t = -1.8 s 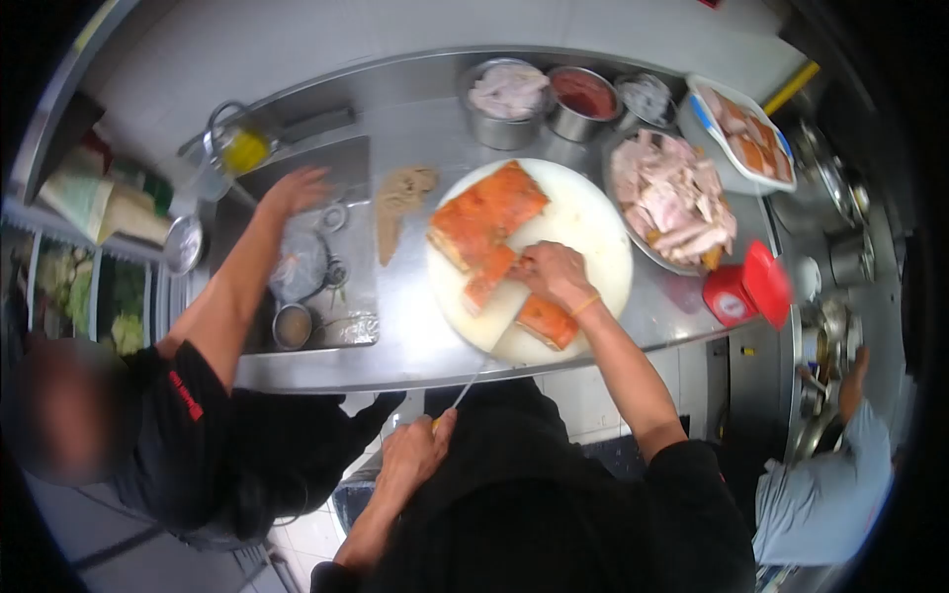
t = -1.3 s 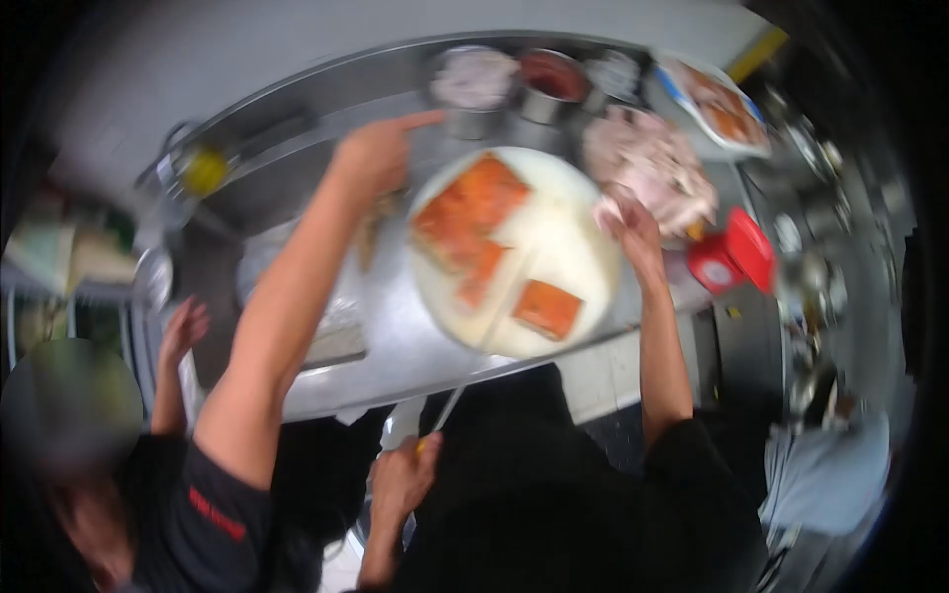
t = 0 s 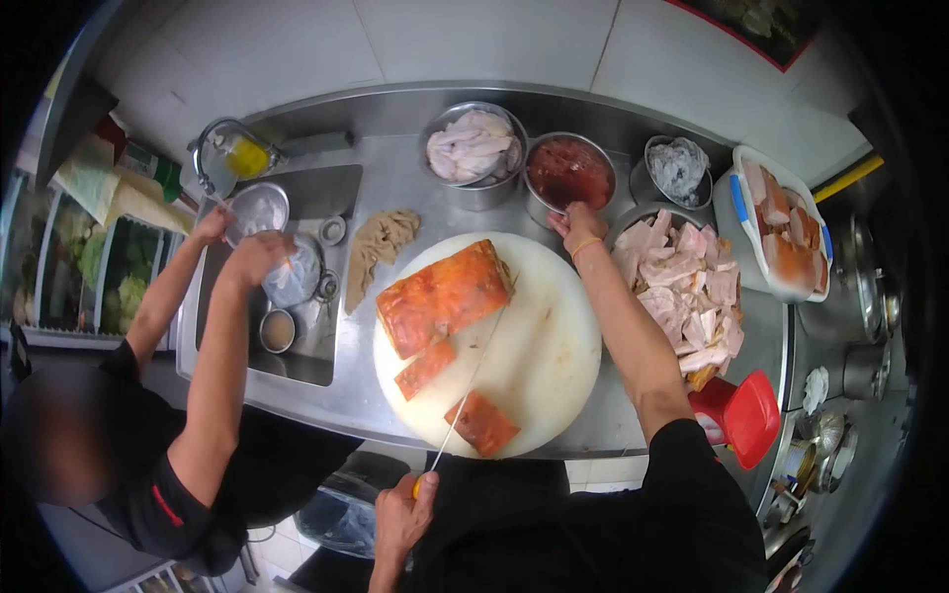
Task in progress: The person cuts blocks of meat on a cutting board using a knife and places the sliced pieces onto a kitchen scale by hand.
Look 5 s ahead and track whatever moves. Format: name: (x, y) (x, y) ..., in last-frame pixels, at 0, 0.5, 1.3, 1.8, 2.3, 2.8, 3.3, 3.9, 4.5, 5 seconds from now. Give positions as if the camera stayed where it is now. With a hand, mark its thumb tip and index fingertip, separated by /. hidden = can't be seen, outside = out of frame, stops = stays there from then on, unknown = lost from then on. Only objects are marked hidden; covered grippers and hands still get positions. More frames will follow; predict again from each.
long knife with yellow handle: (463, 403) (475, 398) (480, 428) (461, 432) (451, 432) (411, 417) (428, 389) (477, 422) (535, 425) (499, 432)
square block of roast pork: (482, 423) (482, 423) (482, 423) (482, 423) (482, 423) (482, 423) (489, 414) (769, 408) (760, 413) (758, 441)
steel pot of raw red meat: (568, 179) (538, 171) (491, 131) (338, 153) (373, 160) (377, 192) stops
left hand: (431, 474)/(419, 493) (430, 482)/(417, 501) (429, 498)/(414, 510) (422, 505)/(413, 513) (409, 498)/(398, 508) (363, 487)/(356, 502) (367, 464)/(360, 473) (428, 499)/(423, 516) (469, 498)/(451, 513) unknown
right hand: (569, 204)/(568, 204) (563, 185)/(565, 182) (577, 122)/(583, 117) (384, 128)/(389, 119) (399, 156)/(397, 157) (493, 316)/(501, 273) (483, 431)/(500, 405) (753, 417)/(774, 394) (754, 426)/(780, 400) (743, 481)/(766, 472)

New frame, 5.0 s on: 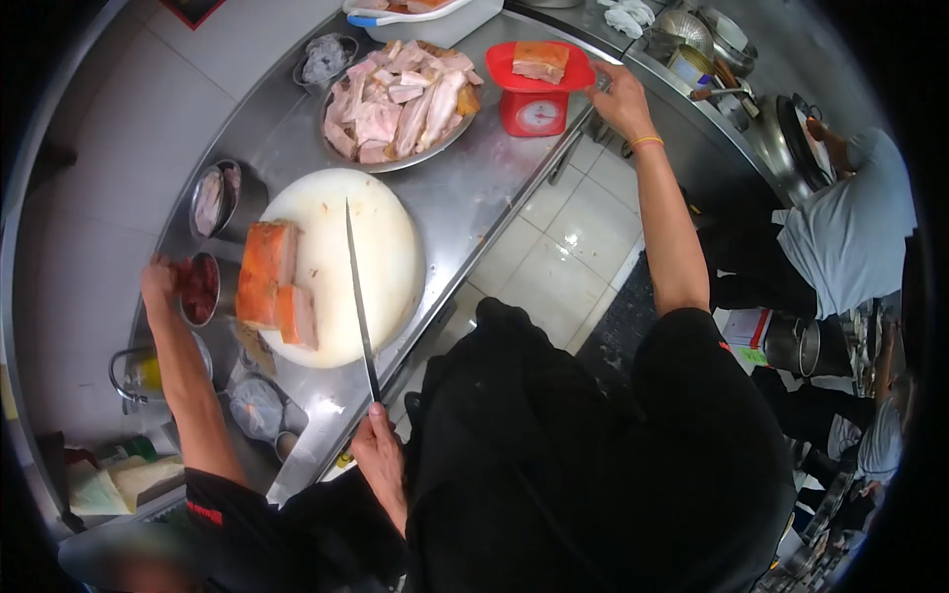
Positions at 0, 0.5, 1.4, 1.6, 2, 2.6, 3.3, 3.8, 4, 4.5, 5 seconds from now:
long knife with yellow handle: (350, 290) (344, 322) (323, 214) (328, 217) (341, 224) (331, 279) (265, 401) (296, 312) (319, 284) (320, 256) (326, 272)
square block of roast pork: (540, 61) (539, 60) outside outside outside hidden hidden hidden hidden hidden hidden
narrow block of roast pork: (295, 316) (295, 316) (295, 316) (295, 316) (295, 316) (295, 316) (310, 319) (338, 152) (390, 29) outside outside
right hand: (582, 87)/(592, 62) (554, 82)/(561, 42) outside outside outside (307, 136)/(277, 130) (321, 312)/(299, 311) (324, 154)/(318, 148) (377, 26)/(375, 29) outside outside

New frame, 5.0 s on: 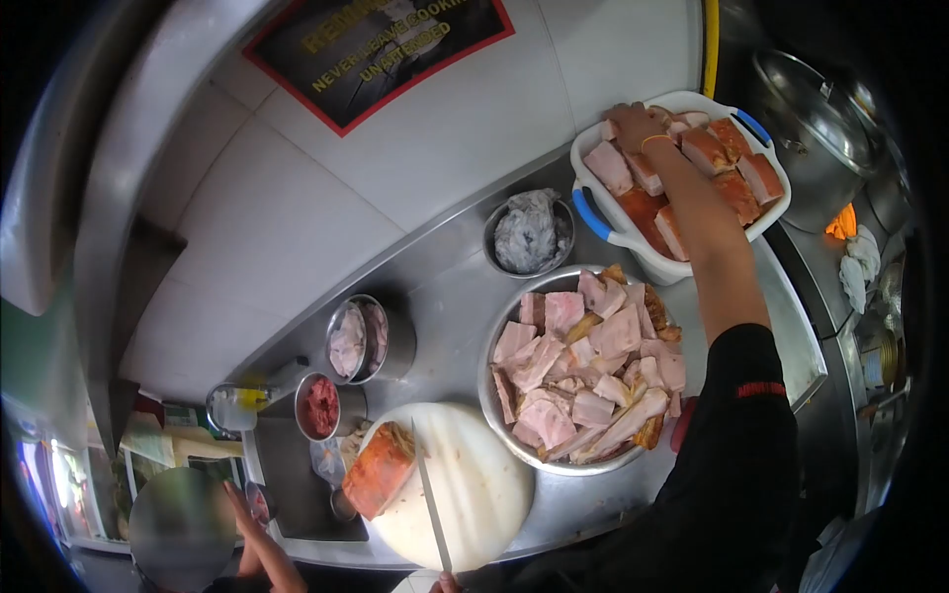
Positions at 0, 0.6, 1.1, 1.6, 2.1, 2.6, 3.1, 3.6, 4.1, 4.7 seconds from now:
long knife with yellow handle: (432, 507) (459, 510) (432, 565) outside (356, 559) (357, 560) (363, 566) (372, 524) (391, 557) (394, 535)
large slab of roast pork belly: (380, 468) (380, 468) (375, 473) (417, 477) (414, 512) stops
left hand: (445, 576)/(458, 589) (453, 578)/(458, 592) outside outside outside outside outside (389, 570)/(382, 558) outside (409, 584)/outside
right hand: (616, 133)/(609, 121) (539, 206)/(523, 177) (390, 497)/(340, 473) (403, 502)/(376, 476) (386, 536)/(366, 506) (393, 529)/(378, 501) stops

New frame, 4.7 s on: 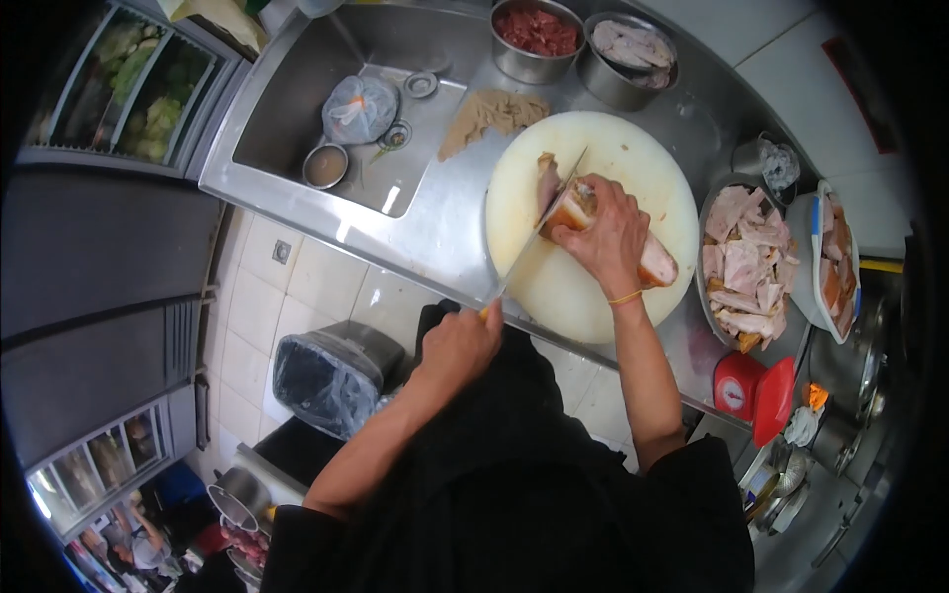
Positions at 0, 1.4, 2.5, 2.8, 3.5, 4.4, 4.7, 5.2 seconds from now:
long knife with yellow handle: (534, 237) (480, 237) (475, 255) (457, 258) (466, 249) (524, 244) (521, 247) (509, 266)
large slab of roast pork belly: (611, 234) (634, 202) (629, 197) (619, 219) (604, 197) (597, 229) stops
thin pork end slice: (546, 184) (572, 283) hidden hidden hidden hidden hidden hidden
left hand: (498, 318)/(469, 339) (423, 336)/(423, 380) (434, 341)/(435, 385) (419, 339)/(421, 383) (416, 333)/(413, 364) (471, 326)/(446, 356) (471, 333)/(445, 364) (461, 354)/(433, 383)
right hand: (565, 227)/(585, 184) (544, 251)/(559, 234) (632, 238)/(669, 186) (575, 269)/(647, 245) (579, 216)/(593, 163) (553, 234)/(579, 187) stops

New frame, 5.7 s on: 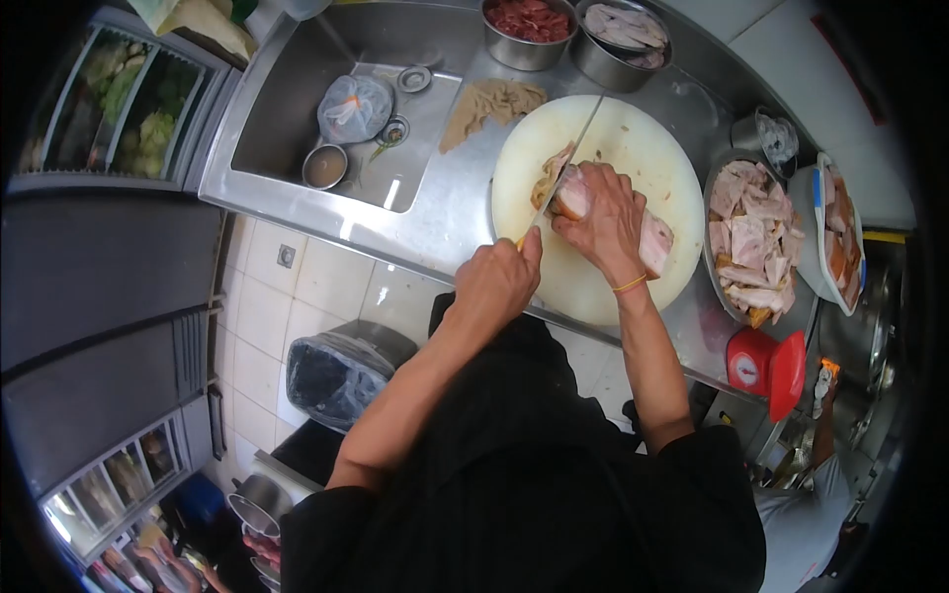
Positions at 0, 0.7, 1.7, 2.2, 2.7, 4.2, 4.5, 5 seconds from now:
long knife with yellow handle: (558, 181) (514, 256) (519, 244) (506, 252) (506, 247) (594, 256) (599, 253) (602, 258)
large slab of roast pork belly: (611, 219) (610, 220) (634, 189) (634, 189) (634, 189) (610, 218) stops
thin pork end slice: (549, 176) (549, 176) (549, 176) (528, 139) (796, 236) hidden hidden hidden
left hand: (533, 237)/(508, 271) (478, 331)/(456, 355) (492, 322)/(478, 311) (468, 305)/(457, 341) (453, 322)/(446, 356) (523, 330)/(493, 356) (542, 327)/(504, 355) (552, 331)/(514, 352)
right hand: (565, 219)/(581, 172) (565, 219)/(579, 171) (539, 166)/(546, 122) (539, 161)/(538, 130) (781, 225)/(801, 222) (667, 237)/(661, 225) (662, 228)/(653, 221) (676, 219)/(656, 216)

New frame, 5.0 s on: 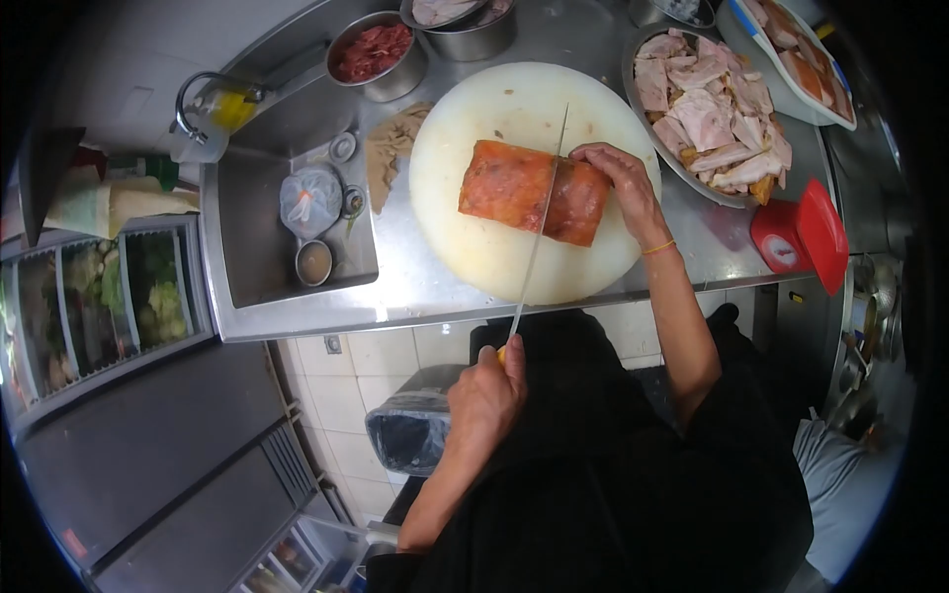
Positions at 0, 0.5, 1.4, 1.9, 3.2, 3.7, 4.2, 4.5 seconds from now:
long knife with yellow handle: (537, 240) (537, 238) (534, 235) (538, 234) (537, 234) (538, 238) (547, 202) (549, 192)
left hand: (515, 339)/(497, 370) (515, 339)/(498, 369) (508, 338)/(494, 373) (510, 339)/(497, 374) (510, 337)/(497, 372) (511, 346)/(494, 379) (522, 293)/(507, 331) (531, 286)/(516, 322)
right hand: (597, 151)/(577, 160) (592, 151)/(572, 160) (583, 150)/(568, 159) (592, 144)/(570, 160) (581, 150)/(571, 152) (564, 173)/(567, 165) stops

